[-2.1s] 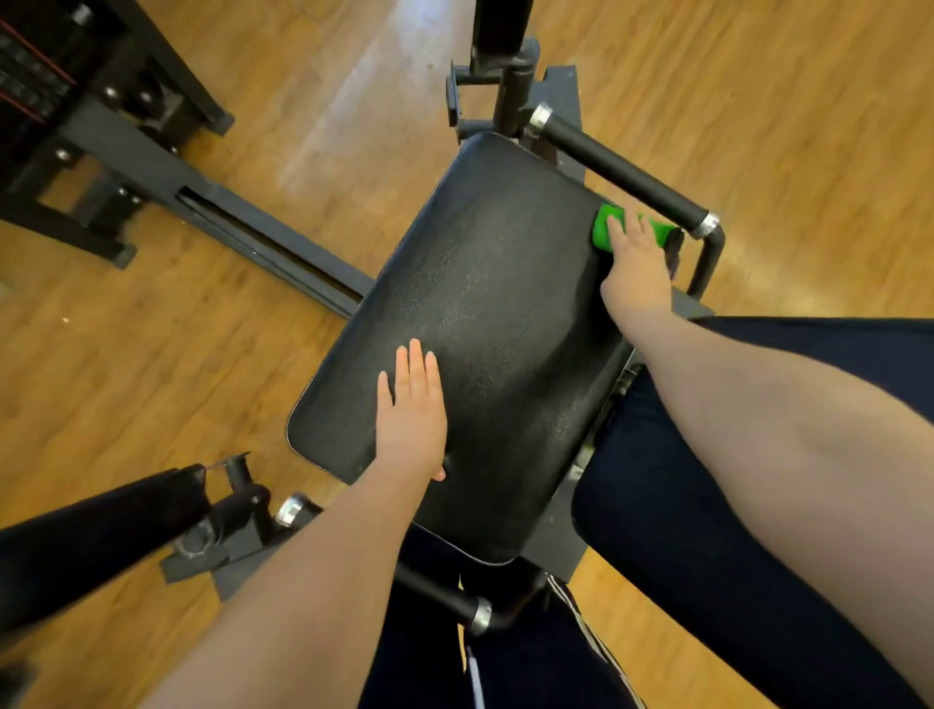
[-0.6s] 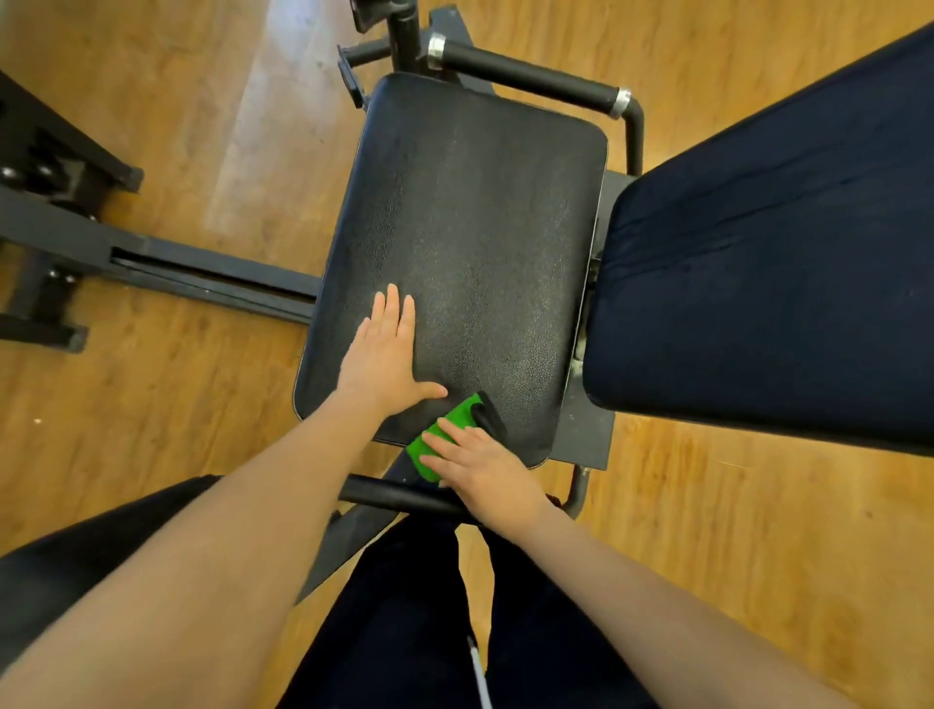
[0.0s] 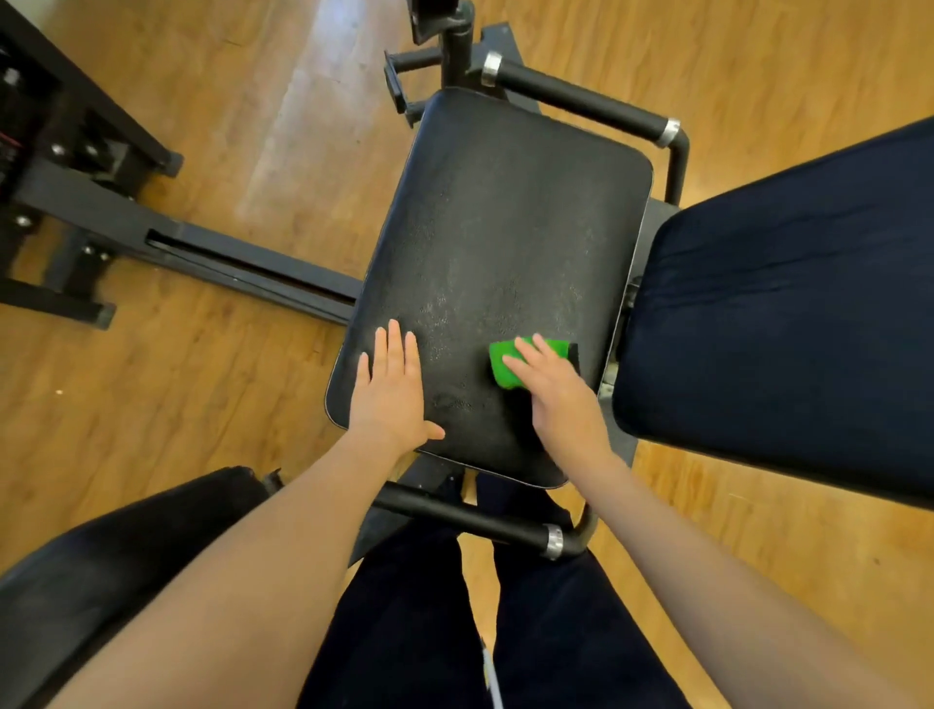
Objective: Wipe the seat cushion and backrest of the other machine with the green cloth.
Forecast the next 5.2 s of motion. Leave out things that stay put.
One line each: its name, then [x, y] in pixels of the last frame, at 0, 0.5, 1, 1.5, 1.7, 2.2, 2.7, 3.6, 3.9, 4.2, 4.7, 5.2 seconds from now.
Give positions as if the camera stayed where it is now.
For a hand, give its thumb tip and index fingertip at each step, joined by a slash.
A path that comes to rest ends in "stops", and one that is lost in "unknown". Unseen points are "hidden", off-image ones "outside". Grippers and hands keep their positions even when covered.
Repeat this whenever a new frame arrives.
green cloth: [530, 361] [532, 440] [536, 381] [526, 412] [468, 404] [578, 472] outside hidden hidden hidden hidden hidden
left hand: [442, 425]/[404, 326] [442, 427]/[401, 327] [440, 426]/[401, 326] [443, 424]/[395, 351] [457, 452]/[402, 396] [546, 486]/[489, 416] [906, 480]/[926, 295] unknown
right hand: [544, 396]/[511, 362] [556, 474]/[512, 454] [549, 426]/[517, 389] [545, 452]/[511, 414] [495, 454]/[453, 428] [581, 484]/[536, 457] outside unknown

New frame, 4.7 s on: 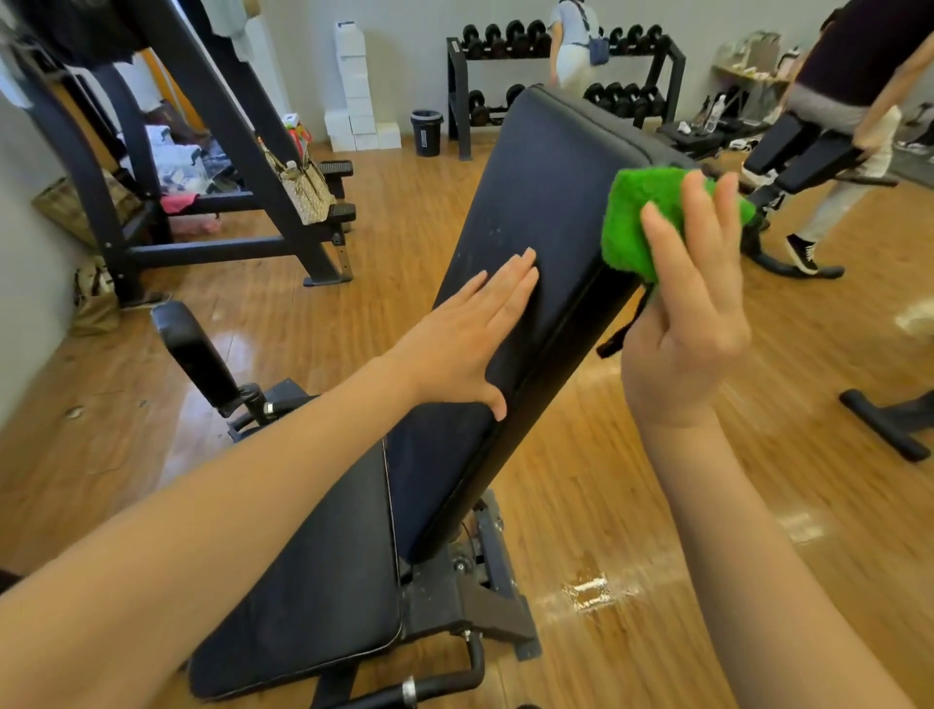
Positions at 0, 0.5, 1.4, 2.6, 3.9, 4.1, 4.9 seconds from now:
green cloth: [665, 219] [568, 360] [640, 297] [520, 443] [483, 461] [562, 314] [604, 221]
left hand: [515, 413]/[531, 266] [513, 413]/[533, 269] [512, 411]/[532, 271] [459, 467]/[482, 353] [453, 461]/[485, 362] [462, 449]/[484, 332] [478, 420]/[494, 301]
right hand: [661, 244]/[654, 207] [564, 376]/[548, 342] [654, 319]/[649, 278] [520, 464]/[525, 432] [489, 482]/[489, 444] [562, 342]/[551, 305] [577, 237]/[565, 213]

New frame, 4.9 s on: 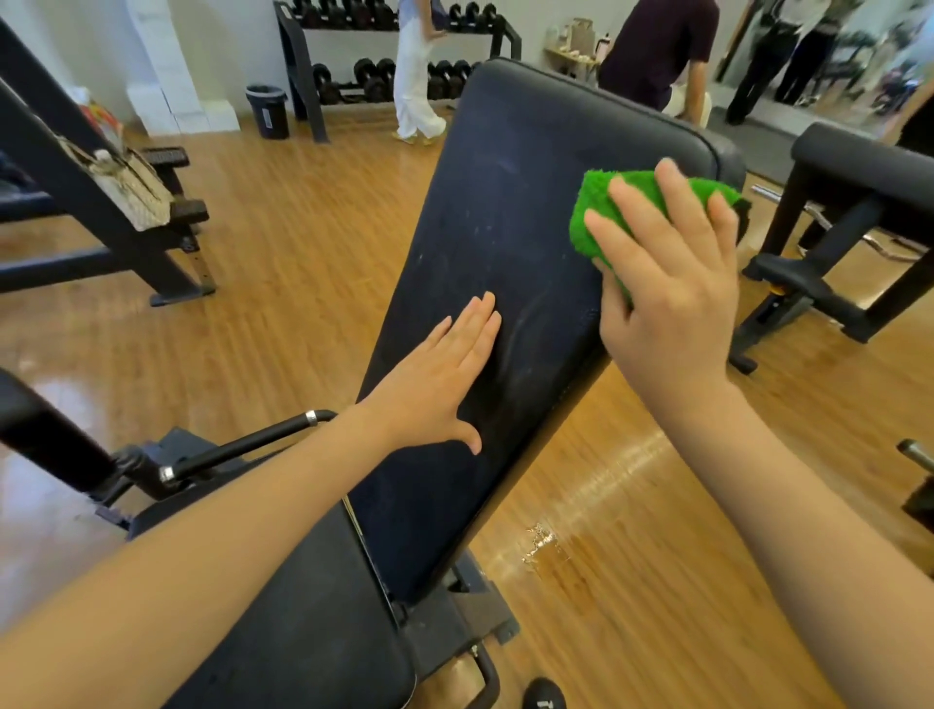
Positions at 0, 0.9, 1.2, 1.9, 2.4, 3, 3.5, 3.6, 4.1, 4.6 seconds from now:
green cloth: [654, 215] [658, 216] [598, 291] [485, 454] [485, 465] [460, 507] [388, 554] [389, 559] [387, 569] [390, 568]
left hand: [492, 443]/[496, 311] [494, 438]/[493, 309] [490, 441]/[493, 309] [441, 504]/[435, 392] [433, 530]/[417, 426] [384, 552]/[352, 493] [351, 633]/[283, 587] stops
right hand: [621, 235]/[602, 208] [621, 238]/[599, 214] [565, 310]/[549, 276] [477, 500]/[457, 455] [474, 500]/[458, 463] [467, 572]/[436, 520] [376, 597]/[357, 567] [382, 599]/[358, 572] [382, 614]/[361, 592] [397, 617]/[366, 599]

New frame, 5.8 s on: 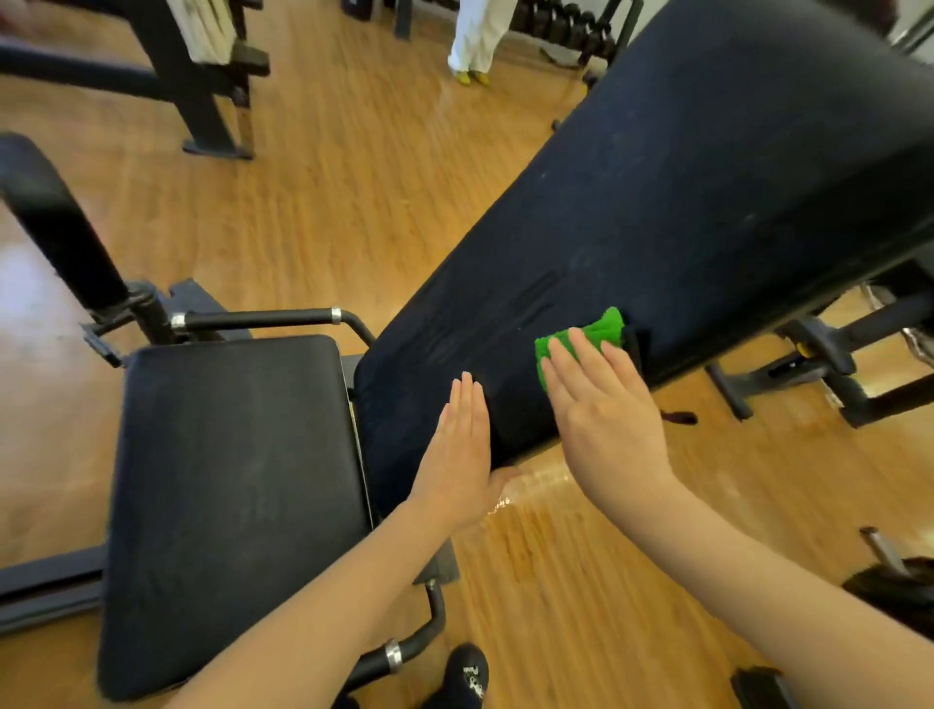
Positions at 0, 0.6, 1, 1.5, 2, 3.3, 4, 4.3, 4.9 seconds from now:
green cloth: [587, 348] [808, 243] [833, 219] [819, 265] outside [926, 85] [925, 109] [777, 12] [877, 65]
left hand: [523, 451]/[473, 372] [645, 382]/[623, 275] [644, 385]/[624, 278] [634, 389]/[633, 279] [690, 359]/[678, 273] [901, 237]/outside outside [930, 119]/outside outside
right hand: [568, 425]/[555, 365] [810, 283]/[772, 237] [820, 252]/[776, 212] [800, 293]/[773, 251] [925, 277]/[922, 251] [893, 115]/outside [855, 135]/outside [754, 30]/[789, 6] [820, 99]/[902, 63]

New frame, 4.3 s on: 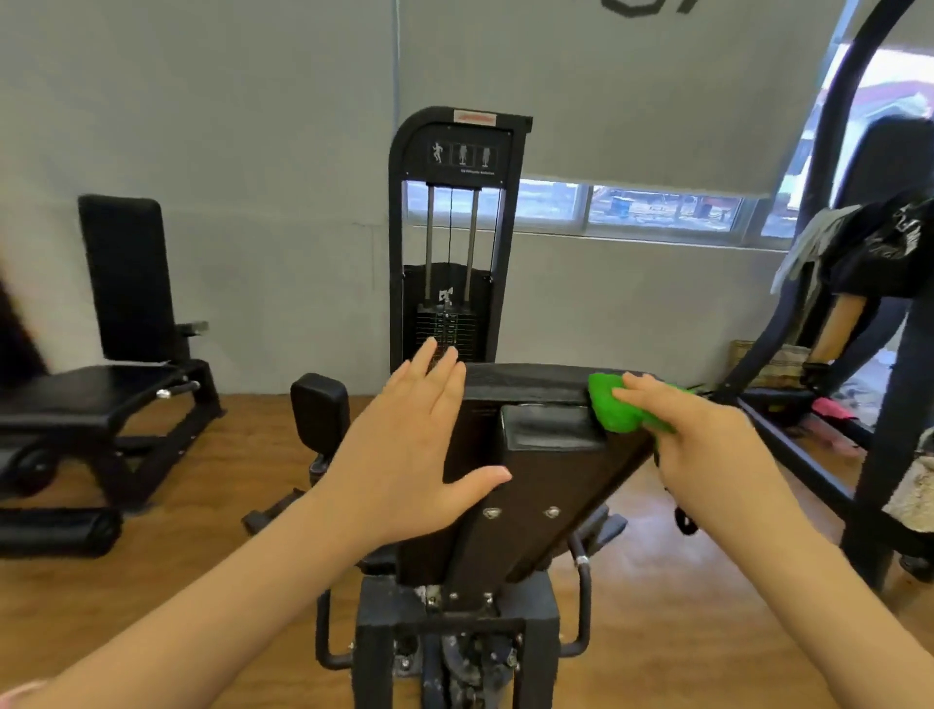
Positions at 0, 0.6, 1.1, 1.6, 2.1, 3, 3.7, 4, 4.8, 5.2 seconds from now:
green cloth: [625, 402] [536, 403] [511, 357] [603, 372] [700, 391] [661, 440] [604, 468] [616, 447] [580, 488] [584, 484]
left hand: [513, 461]/[463, 353] [537, 496]/[473, 341] [529, 495]/[465, 335] [522, 494]/[465, 343] [564, 484]/[468, 344] [739, 460]/[632, 355] [689, 464]/[630, 373] [675, 448]/[629, 370] [660, 431]/[641, 362] [658, 469]/[632, 389]
right hand: [661, 435]/[615, 394] [562, 447]/[524, 397] [520, 381]/[479, 310] [637, 391]/[600, 343] [712, 411]/[705, 362] [654, 462]/[678, 412] [597, 491]/[617, 443] [619, 464]/[619, 426] [576, 523]/[592, 462] [580, 518]/[594, 465]

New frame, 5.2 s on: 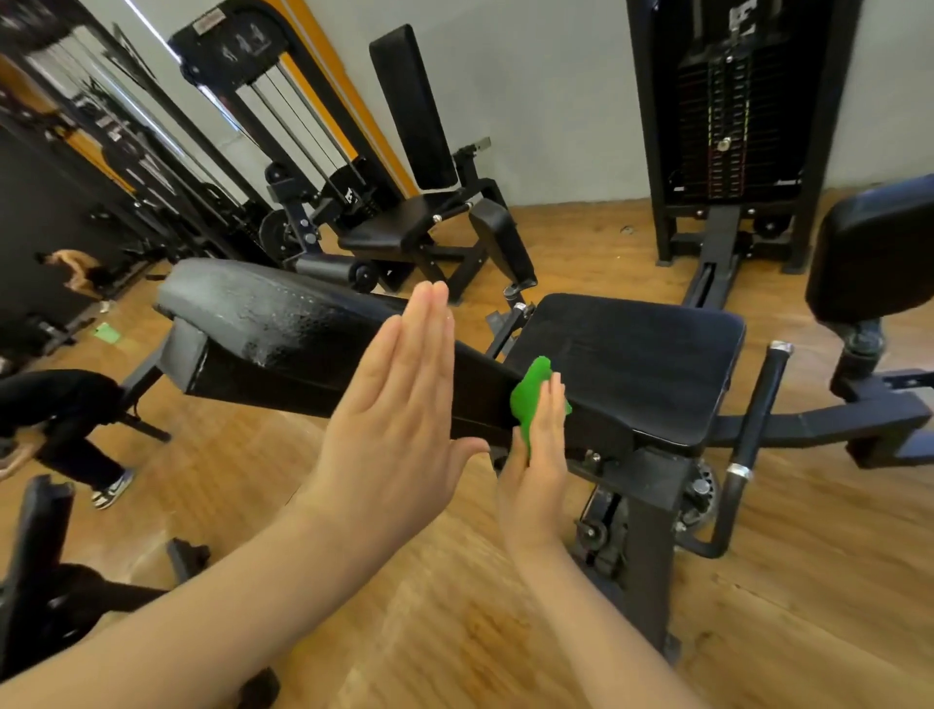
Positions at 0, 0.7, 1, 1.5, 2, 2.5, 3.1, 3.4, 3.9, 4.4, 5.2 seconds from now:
green cloth: [536, 396] [563, 391] [584, 409] [584, 408] [589, 404] [618, 438] [622, 421] [593, 413] [481, 340] [441, 281] [415, 322]
left hand: [492, 425]/[419, 291] [572, 378]/[508, 296] [554, 379]/[497, 303] [548, 384]/[503, 315] [550, 377]/[527, 295] [549, 381]/[528, 300] [551, 380]/[527, 298] [554, 386]/[527, 313] [419, 383]/[401, 326] [412, 379]/[268, 292] [413, 370]/[264, 279]
right hand: [519, 435]/[555, 376] [558, 421]/[566, 373] [600, 446]/[587, 388] [576, 438]/[585, 382] [589, 442]/[599, 393] [613, 471]/[628, 432] [619, 448]/[627, 418] [600, 453]/[605, 399] [492, 371]/[471, 307] [453, 312]/[437, 243] [451, 351]/[412, 294]

